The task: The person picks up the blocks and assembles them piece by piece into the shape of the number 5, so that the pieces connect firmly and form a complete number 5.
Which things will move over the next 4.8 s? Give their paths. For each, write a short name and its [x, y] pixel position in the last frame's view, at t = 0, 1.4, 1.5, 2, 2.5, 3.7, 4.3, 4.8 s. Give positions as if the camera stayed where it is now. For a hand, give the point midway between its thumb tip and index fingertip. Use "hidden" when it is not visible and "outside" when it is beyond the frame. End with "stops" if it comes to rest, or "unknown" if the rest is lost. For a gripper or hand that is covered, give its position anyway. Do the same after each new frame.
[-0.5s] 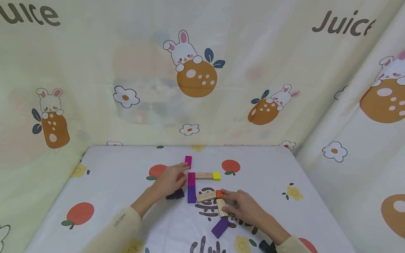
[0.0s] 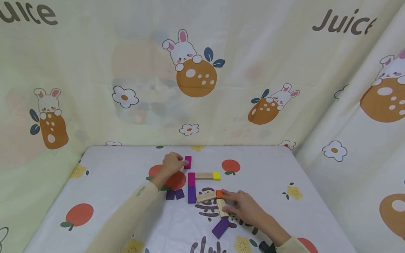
magenta rectangular block: [188, 162] [185, 163] [188, 169] [190, 216] [191, 228] [200, 236] [203, 236] [205, 236]
left hand: [192, 160] [191, 165] [192, 171] [194, 215] [195, 224] [201, 231] [204, 232] [205, 231]

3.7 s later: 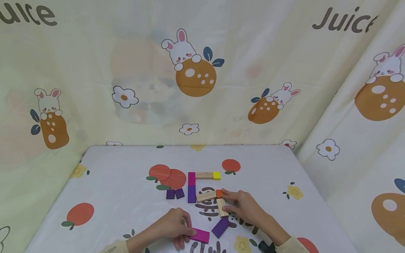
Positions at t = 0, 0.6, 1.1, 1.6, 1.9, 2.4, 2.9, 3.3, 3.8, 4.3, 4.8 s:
small purple square block: [170, 194] [170, 194] [170, 194] [170, 194] [170, 194] [171, 194] [169, 186] [179, 227] [182, 229] [186, 228] [189, 227]
left hand: [201, 230] [203, 231] [205, 230] [199, 211] [182, 182] [178, 195] [176, 186] [187, 222] [189, 218] [194, 226] [197, 226]

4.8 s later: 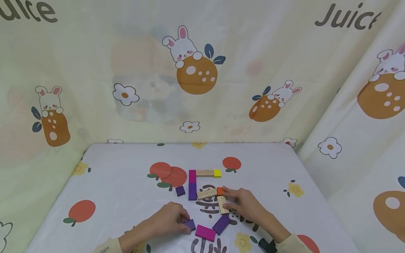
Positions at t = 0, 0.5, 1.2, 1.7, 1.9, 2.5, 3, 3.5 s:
small purple square block: [180, 190] [180, 190] [180, 190] [178, 195] [178, 205] [178, 207] [182, 212] [186, 216]
left hand: [198, 223] [196, 207] [187, 190] [184, 193] [184, 202] [184, 203] [188, 208] [192, 213]

